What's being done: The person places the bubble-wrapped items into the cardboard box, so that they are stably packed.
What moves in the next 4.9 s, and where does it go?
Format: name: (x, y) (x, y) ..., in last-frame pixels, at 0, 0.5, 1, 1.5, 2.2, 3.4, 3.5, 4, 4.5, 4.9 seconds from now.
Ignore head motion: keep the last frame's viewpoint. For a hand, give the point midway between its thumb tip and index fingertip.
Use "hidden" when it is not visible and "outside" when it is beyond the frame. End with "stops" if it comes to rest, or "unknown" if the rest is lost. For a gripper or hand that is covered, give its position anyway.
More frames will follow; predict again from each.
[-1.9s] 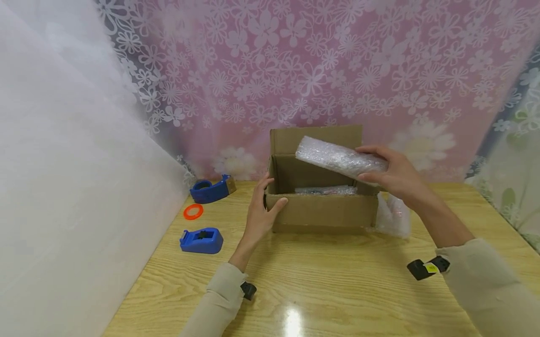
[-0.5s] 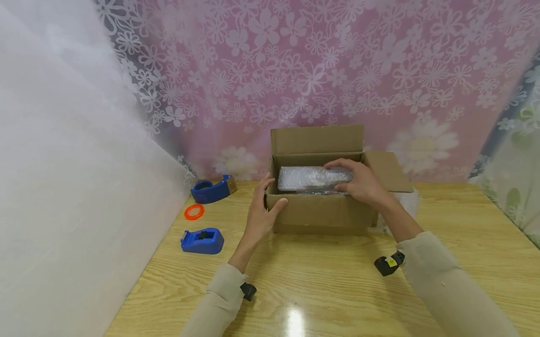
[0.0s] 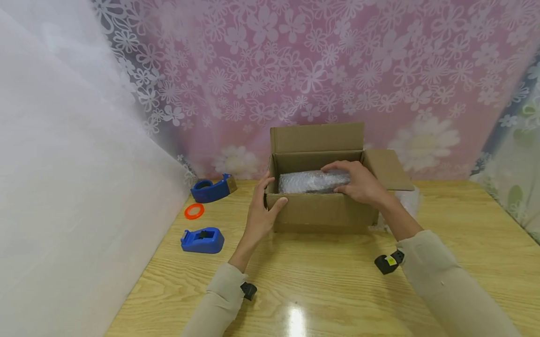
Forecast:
bubble-wrapped cylindrical bottle: (408, 205) (408, 205) (408, 205) (408, 205) (408, 205) (412, 211) (413, 212) (423, 215) (439, 188) (447, 165)
right hand: (333, 181) (335, 173) (351, 164) (395, 160) (422, 178) (411, 203) (413, 204) (430, 202) (440, 185) (441, 162)

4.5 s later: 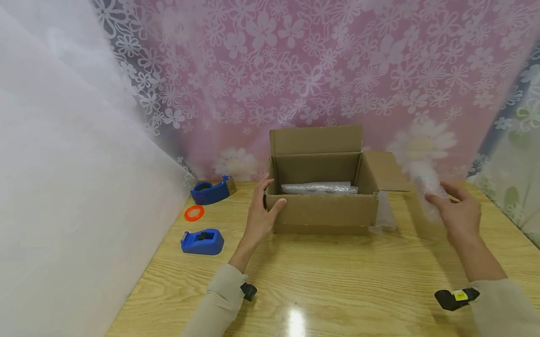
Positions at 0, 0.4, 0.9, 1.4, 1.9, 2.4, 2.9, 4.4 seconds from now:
bubble-wrapped cylindrical bottle: (429, 189) (430, 168) (393, 158) (357, 171) (337, 177) (330, 179) (321, 182) (325, 189)
right hand: (437, 187) (438, 164) (405, 157) (368, 168) (346, 174) (340, 177) (332, 180) (376, 159)

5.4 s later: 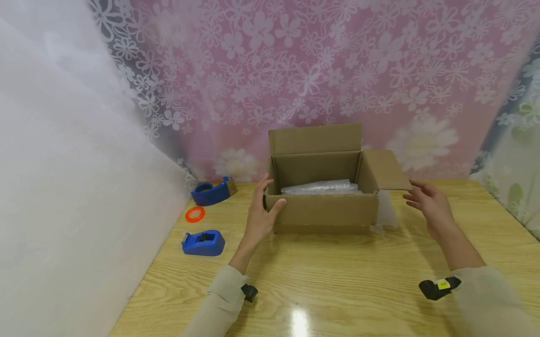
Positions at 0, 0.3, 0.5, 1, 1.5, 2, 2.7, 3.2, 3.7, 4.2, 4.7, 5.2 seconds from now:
long flat bubble-wrapped item: (386, 211) (386, 211) (386, 211) (384, 207) (385, 204) (388, 202) (423, 193) (445, 182) (434, 159) (394, 157) (355, 166) (332, 169)
right hand: (410, 182) (395, 194) (390, 199) (385, 206) (387, 209) (391, 209) (437, 197) (464, 185) (452, 166) (417, 164) (378, 168) (354, 169)

